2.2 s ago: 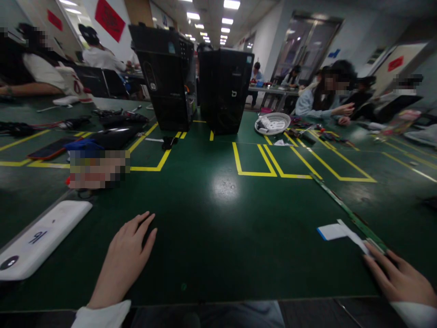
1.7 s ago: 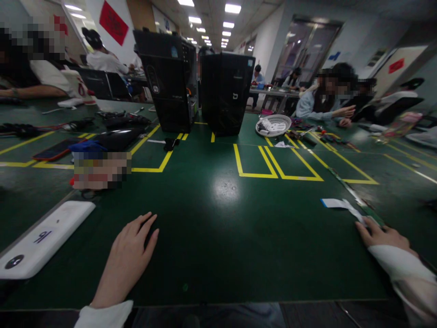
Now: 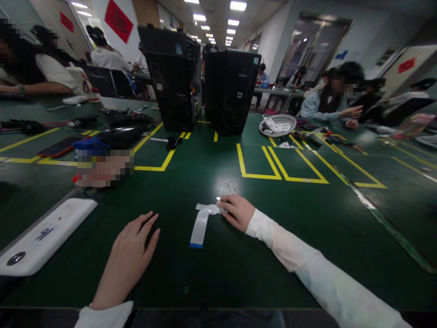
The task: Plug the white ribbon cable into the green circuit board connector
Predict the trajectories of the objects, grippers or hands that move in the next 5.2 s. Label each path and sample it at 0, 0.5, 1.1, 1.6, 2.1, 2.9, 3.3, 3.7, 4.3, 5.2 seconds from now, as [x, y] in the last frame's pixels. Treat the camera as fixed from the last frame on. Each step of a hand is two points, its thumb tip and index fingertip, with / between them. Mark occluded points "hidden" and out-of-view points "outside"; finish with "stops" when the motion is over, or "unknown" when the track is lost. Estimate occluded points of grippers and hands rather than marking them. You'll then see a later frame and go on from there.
white ribbon cable: [203, 218] [184, 250] stops
long green circuit board: [357, 191] [357, 191] [357, 191] [357, 191] [351, 207] [339, 211] [320, 207] [272, 200] [203, 194] [203, 193]
left hand: [158, 232]/[157, 215] [158, 232]/[156, 216] [158, 232]/[156, 215] [157, 231]/[156, 216] [158, 232]/[155, 216] [158, 232]/[156, 216] [159, 232]/[156, 216] [159, 231]/[156, 215] [158, 232]/[156, 215] [168, 237]/[172, 216]
right hand: [224, 214]/[218, 206] [213, 251]/[201, 230] [274, 186]/[279, 175] [341, 193]/[357, 198] [333, 205]/[343, 204] [374, 227]/[388, 230] [366, 227]/[370, 222] [319, 220]/[314, 206] [250, 214]/[245, 202] [237, 211]/[232, 201]

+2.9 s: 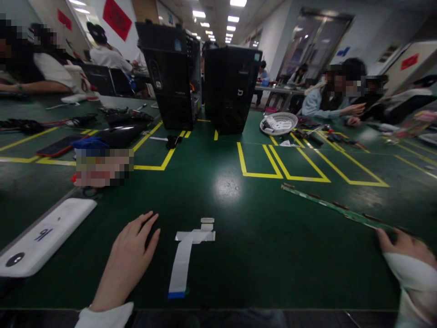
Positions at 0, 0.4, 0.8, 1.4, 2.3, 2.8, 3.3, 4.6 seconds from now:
white ribbon cable: [184, 251] [184, 251] [184, 251] [184, 251] [184, 251] [205, 240] [210, 217] [208, 217]
long green circuit board: [341, 210] [322, 206] [273, 199] [203, 194] stops
left hand: [158, 232]/[156, 216] [159, 232]/[156, 215] [159, 231]/[156, 215] [158, 232]/[156, 215] [168, 238]/[172, 216] [231, 246]/[228, 218] [241, 240]/[232, 210] [238, 234]/[231, 209]
right hand: [376, 226]/[390, 229] [369, 226]/[372, 221] [320, 219]/[316, 205] [251, 213]/[246, 201] [238, 210]/[233, 200] [239, 211]/[233, 200] [239, 212]/[233, 200] [238, 214]/[232, 200]

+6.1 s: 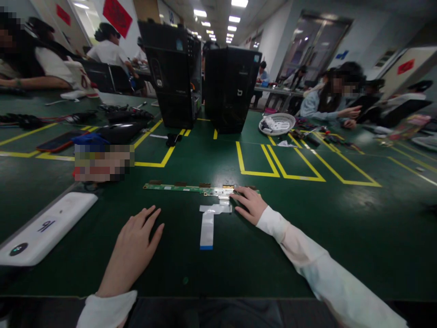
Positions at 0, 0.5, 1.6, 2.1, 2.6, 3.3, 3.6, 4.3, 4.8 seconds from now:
white ribbon cable: [208, 220] [209, 220] [329, 247] [351, 233] [339, 202] [329, 199] [325, 198] [219, 200] [177, 244]
long green circuit board: [202, 190] [202, 190] [321, 214] [352, 209] [348, 189] stops
right hand: [236, 208]/[230, 197] [227, 217]/[220, 203] [355, 252]/[338, 239] [381, 253]/[368, 248] [356, 215]/[361, 215] unknown

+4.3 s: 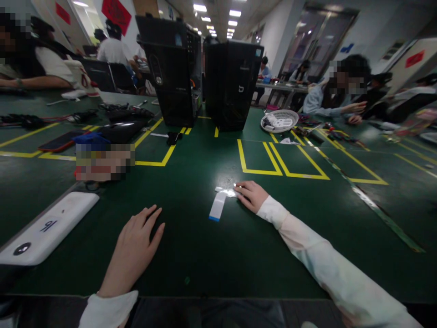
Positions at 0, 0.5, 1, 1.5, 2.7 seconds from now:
white ribbon cable: [221, 199] [179, 244] stops
long green circuit board: [353, 186] [353, 186] [353, 186] [353, 186] [351, 204]
right hand: [239, 196]/[234, 190] [207, 242]/[198, 224] [232, 217]/[225, 198] unknown

